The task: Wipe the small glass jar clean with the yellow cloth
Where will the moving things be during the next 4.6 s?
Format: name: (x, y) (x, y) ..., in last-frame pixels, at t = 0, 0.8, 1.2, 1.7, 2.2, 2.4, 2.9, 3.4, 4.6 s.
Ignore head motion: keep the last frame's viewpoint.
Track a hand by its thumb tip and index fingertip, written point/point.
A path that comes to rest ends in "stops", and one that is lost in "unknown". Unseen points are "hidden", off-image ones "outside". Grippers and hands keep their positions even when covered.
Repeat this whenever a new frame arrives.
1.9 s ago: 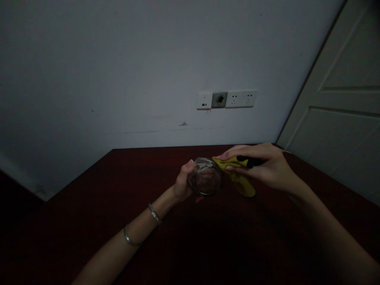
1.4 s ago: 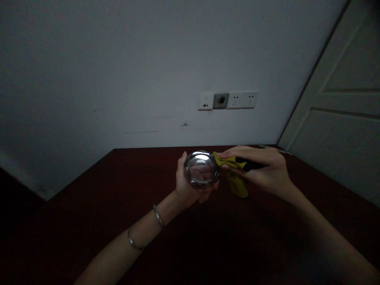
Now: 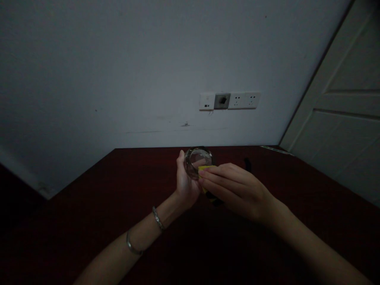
small glass jar: (198, 163) (200, 161) (200, 161) (202, 160) (205, 160) (204, 161) (204, 163) (208, 165) (201, 170)
yellow cloth with black trim: (210, 180) (207, 179) (212, 173) (216, 172) (206, 174) (201, 174) (205, 171) (201, 172) (210, 166)
left hand: (182, 151)/(209, 160) (185, 147)/(206, 154) (185, 148)/(208, 153) (188, 146)/(207, 156) (190, 148)/(213, 158) (189, 148)/(213, 157) (190, 149)/(213, 159) (197, 151)/(211, 166) (190, 155)/(210, 172)
right hand: (212, 192)/(199, 187) (208, 188)/(192, 177) (204, 184)/(192, 172) (204, 187)/(192, 174) (203, 185)/(193, 174) (206, 187)/(194, 177) (208, 191)/(195, 180) (209, 188)/(195, 176) (220, 173)/(203, 165)

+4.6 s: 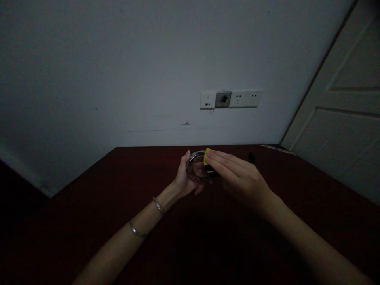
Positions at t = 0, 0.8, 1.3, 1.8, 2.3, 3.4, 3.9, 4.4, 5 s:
small glass jar: (201, 167) (197, 162) (197, 159) (202, 161) hidden (200, 168) (203, 161) (200, 163) (197, 166)
yellow cloth with black trim: (210, 162) (209, 163) (205, 168) (201, 171) (200, 170) (206, 164) (204, 165) (214, 162) (208, 160)
left hand: (189, 152)/(209, 169) (184, 149)/(204, 162) (185, 148)/(207, 156) (189, 149)/(212, 158) unknown
right hand: (220, 169)/(202, 162) (223, 171)/(203, 164) (212, 177)/(199, 171) (205, 182)/(194, 177) (206, 184)/(194, 177) (215, 172)/(200, 166) (205, 180)/(193, 172) (196, 185)/(189, 171) (199, 183)/(198, 162)

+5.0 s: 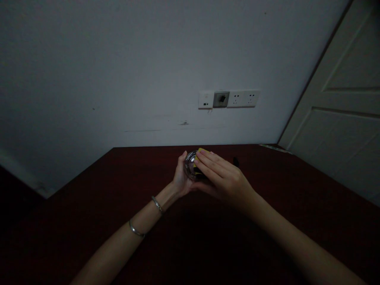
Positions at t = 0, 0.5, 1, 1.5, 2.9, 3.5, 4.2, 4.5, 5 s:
yellow cloth with black trim: (204, 161) (209, 165) (202, 164) (198, 170) (209, 163) (209, 159) (211, 167) (201, 164) (208, 157)
left hand: (187, 151)/(204, 158) (188, 150)/(203, 162) (188, 151)/(203, 161) (188, 154)/(198, 168) (189, 154)/(207, 163) (190, 153)/(202, 163) (186, 152)/(203, 161) (185, 152)/(199, 163) (185, 152)/(200, 160)
right hand: (195, 183)/(194, 163) (193, 188)/(187, 173) (191, 190)/(182, 170) (199, 176)/(191, 160) (195, 181)/(186, 165) (198, 176)/(190, 162) (193, 181)/(185, 167) (202, 169)/(196, 156) (196, 176)/(190, 161)

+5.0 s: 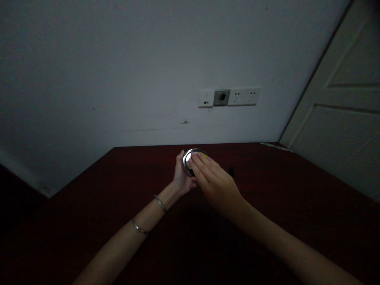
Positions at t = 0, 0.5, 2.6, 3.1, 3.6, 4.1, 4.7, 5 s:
small glass jar: (193, 161) (192, 160) hidden hidden (194, 165) (195, 164) (200, 166) (201, 166)
yellow cloth with black trim: (206, 158) (212, 163) (215, 163) (215, 161) (212, 157) (199, 166) (214, 168) (217, 165)
right hand: (194, 177)/(188, 162) (195, 177)/(187, 164) (195, 180)/(186, 165) (195, 179)/(185, 162) (196, 177)/(188, 161) (201, 174)/(193, 159) (219, 161)/(209, 144) (226, 155)/(218, 139)

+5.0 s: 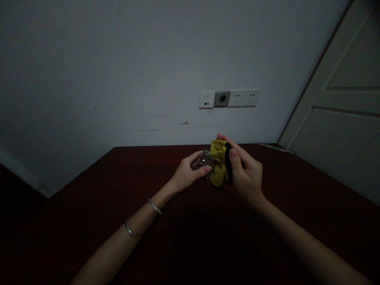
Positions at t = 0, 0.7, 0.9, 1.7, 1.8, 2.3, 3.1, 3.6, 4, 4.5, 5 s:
small glass jar: (204, 164) (213, 172) (212, 170) (207, 176) (207, 176) (202, 179) (203, 184) stops
yellow cloth with black trim: (220, 162) (223, 170) (220, 174) (222, 184) (223, 185) (226, 176) stops
left hand: (212, 166)/(211, 155) (223, 194)/(217, 154) (220, 190)/(215, 153) (207, 192)/(210, 167) (207, 194)/(210, 169) (204, 197)/(203, 173) (206, 198)/(204, 175) stops
right hand: (228, 152)/(221, 137) (217, 146)/(205, 145) (215, 149)/(203, 148) (207, 157)/(199, 165) (207, 161)/(201, 167) (217, 165)/(217, 167) (220, 165)/(220, 166) stops

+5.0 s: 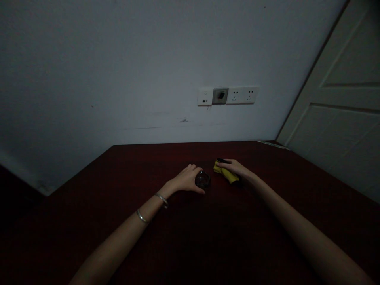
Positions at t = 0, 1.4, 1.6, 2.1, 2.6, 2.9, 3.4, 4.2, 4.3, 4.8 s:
yellow cloth with black trim: (226, 172) (200, 170) (199, 170) (201, 169) (211, 170) (204, 171) (224, 175) (198, 195) (203, 195) (190, 196)
left hand: (205, 196)/(204, 174) (196, 189)/(191, 182) (200, 198)/(192, 181) (198, 196)/(192, 182) (196, 196)/(191, 181) (198, 196)/(192, 181) (184, 188)/(186, 180) (174, 171)/(177, 171) stops
right hand: (218, 163)/(217, 163) (190, 170)/(189, 167) (190, 170)/(188, 168) (192, 168)/(190, 166) (200, 168)/(198, 167) (195, 169)/(194, 168) (216, 174)/(213, 172) (204, 203)/(201, 202) (210, 203)/(206, 201) (197, 204)/(192, 201)

